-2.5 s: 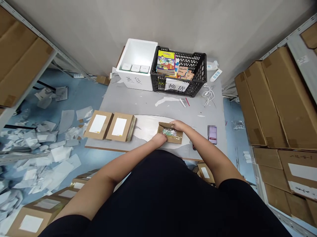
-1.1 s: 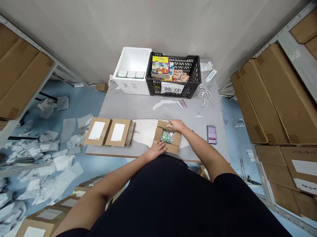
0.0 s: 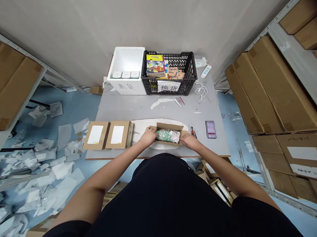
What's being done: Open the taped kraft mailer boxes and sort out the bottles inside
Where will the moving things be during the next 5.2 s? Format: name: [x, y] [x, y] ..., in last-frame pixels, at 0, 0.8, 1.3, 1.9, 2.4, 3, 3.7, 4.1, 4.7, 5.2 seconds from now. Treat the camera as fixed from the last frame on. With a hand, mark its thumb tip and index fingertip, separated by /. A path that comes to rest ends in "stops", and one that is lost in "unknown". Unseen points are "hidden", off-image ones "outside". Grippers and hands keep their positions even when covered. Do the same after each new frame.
green and white product box: [167, 136] [167, 136] [167, 136] [167, 136] [167, 136] [167, 136] [166, 134] [167, 133] [164, 128] [164, 128]
clear bubble wrap: [169, 136] [166, 134] [166, 133] [168, 131] [170, 130] [169, 130] [172, 129] stops
left hand: [156, 136]/[156, 137] [158, 140]/[160, 141] [160, 138]/[161, 137] [163, 133]/[163, 133] [163, 132]/[166, 128] [163, 132]/[165, 132] [162, 139]/[167, 130] [162, 140]/[169, 129] [156, 129]/[162, 126] [164, 139]/[166, 125]
right hand: [181, 142]/[182, 143] [170, 139]/[167, 138] [170, 135]/[168, 136] [169, 137]/[167, 137] [166, 137]/[163, 136] [167, 141]/[164, 133] [167, 142]/[166, 134] [166, 142]/[165, 131] [167, 138]/[165, 129] [164, 139]/[164, 128]

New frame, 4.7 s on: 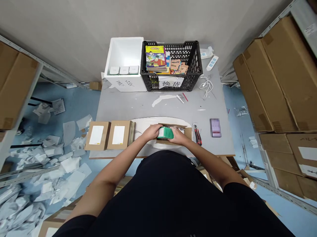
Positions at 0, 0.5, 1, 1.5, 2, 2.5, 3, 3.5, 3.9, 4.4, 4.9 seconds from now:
green and white product box: [166, 133] [166, 134] [163, 131] [166, 142] [167, 161] [170, 157] [169, 142] [169, 146] [168, 145] [165, 145] [166, 146]
left hand: [157, 130]/[164, 127] [166, 141]/[168, 126] [154, 135]/[151, 123] [159, 148]/[160, 129] [164, 159]/[161, 142] [167, 157]/[168, 144] [170, 144]/[165, 132] [169, 148]/[166, 133] [165, 144]/[164, 134] [168, 145]/[166, 132] [169, 147]/[167, 132]
right hand: [169, 139]/[167, 129] [166, 140]/[166, 129] [174, 138]/[176, 120] [173, 144]/[177, 125] [171, 160]/[175, 139] [171, 157]/[172, 144] [170, 144]/[173, 132] [174, 145]/[173, 135] [175, 145]/[172, 135] [171, 144]/[167, 137] [174, 129]/[170, 125]

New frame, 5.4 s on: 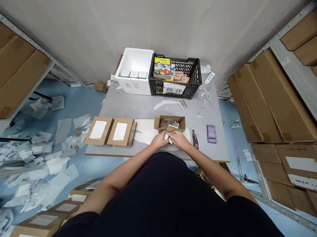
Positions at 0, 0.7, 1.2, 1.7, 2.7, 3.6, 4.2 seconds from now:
pale green bottle: hidden [168, 139] [167, 139] [178, 131] [180, 134] [176, 141] [175, 139]
left hand: [168, 139]/[167, 133] [163, 136]/[162, 139] [163, 137]/[161, 140] [162, 133]/[162, 133] [171, 146]/[177, 139] [164, 149]/[179, 148] [162, 142]/[176, 143]
right hand: [171, 138]/[166, 133] [171, 142]/[167, 135] [172, 141]/[167, 135] [186, 133]/[184, 119] [193, 124]/[183, 118] [198, 129]/[181, 121] [193, 127]/[182, 121]

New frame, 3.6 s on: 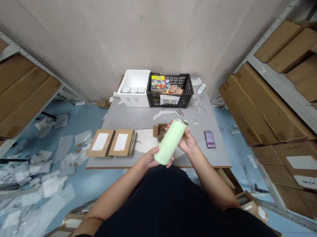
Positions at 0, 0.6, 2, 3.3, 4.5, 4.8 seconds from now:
pale green bottle: [171, 142] [170, 140] [178, 143] [168, 144] [166, 146] hidden
left hand: [161, 148]/[175, 149] [159, 144]/[172, 146] [167, 149]/[161, 140] [164, 142]/[163, 144] [165, 140]/[163, 143] [164, 140]/[164, 140]
right hand: [187, 128]/[174, 124] [183, 128]/[175, 124] [182, 147]/[184, 133] [170, 151]/[169, 139] [168, 151]/[164, 145] [171, 147]/[171, 140]

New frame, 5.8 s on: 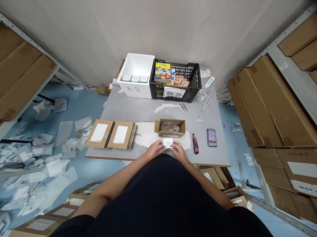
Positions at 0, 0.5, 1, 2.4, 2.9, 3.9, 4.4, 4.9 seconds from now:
kraft mailer box: [171, 128] [171, 128] [171, 128] [171, 128] [171, 128] [168, 135] [189, 169] [231, 203]
green and white product box: [168, 144] [167, 143] [158, 139] [146, 77] [144, 74] stops
clear bubble wrap: [170, 127] [170, 127] [170, 127] [170, 127] [170, 127] [170, 127] [220, 193] outside
left hand: [165, 151]/[166, 149] [166, 149]/[164, 138] [155, 145]/[152, 136] [140, 73]/[140, 68] [136, 69]/[138, 68] [157, 134]/[156, 136] [184, 172]/[181, 169] unknown
right hand: [171, 149]/[170, 148] [171, 147]/[172, 141] [164, 143]/[162, 134] unknown

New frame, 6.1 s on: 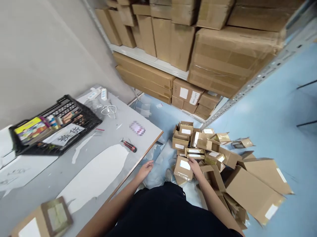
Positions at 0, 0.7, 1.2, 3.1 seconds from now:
kraft mailer box with white label: [42, 222] [42, 222] [42, 222] [97, 175]
left hand: [154, 165]/[154, 162] [92, 215]/[96, 207] outside [65, 185]/[74, 183]

